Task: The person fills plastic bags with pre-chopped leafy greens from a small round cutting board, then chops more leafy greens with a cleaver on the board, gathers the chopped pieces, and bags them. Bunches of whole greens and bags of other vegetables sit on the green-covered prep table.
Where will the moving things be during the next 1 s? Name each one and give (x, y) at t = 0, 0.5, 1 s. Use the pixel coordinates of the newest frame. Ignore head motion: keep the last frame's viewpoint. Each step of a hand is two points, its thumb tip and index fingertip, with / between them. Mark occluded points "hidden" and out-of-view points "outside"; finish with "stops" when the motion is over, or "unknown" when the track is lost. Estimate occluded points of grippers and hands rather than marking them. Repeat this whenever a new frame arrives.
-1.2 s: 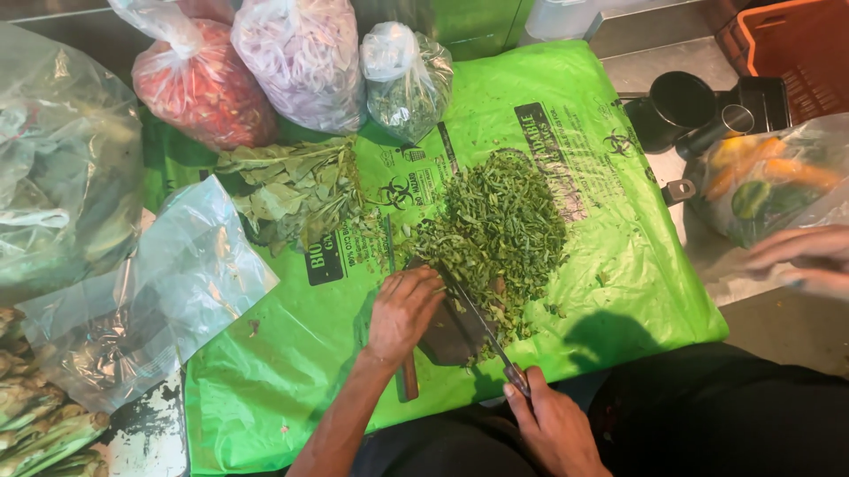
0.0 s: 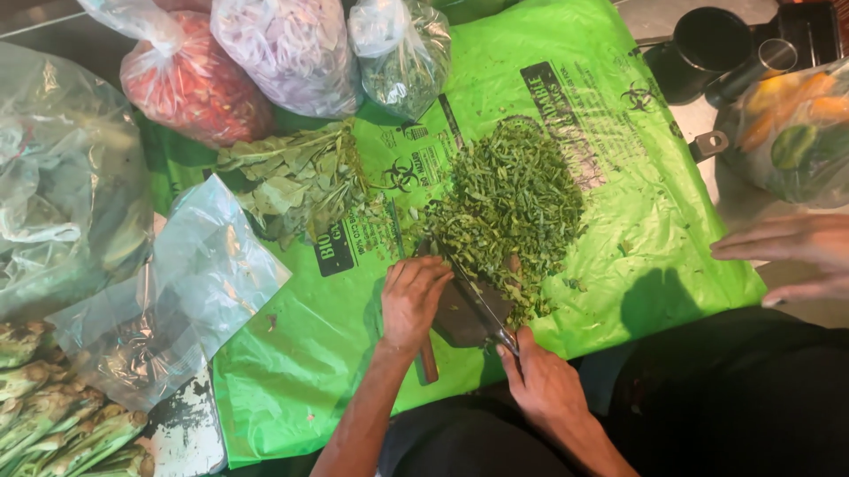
right hand: (503, 351)/(525, 350) (505, 350)/(525, 345) (517, 371)/(534, 358)

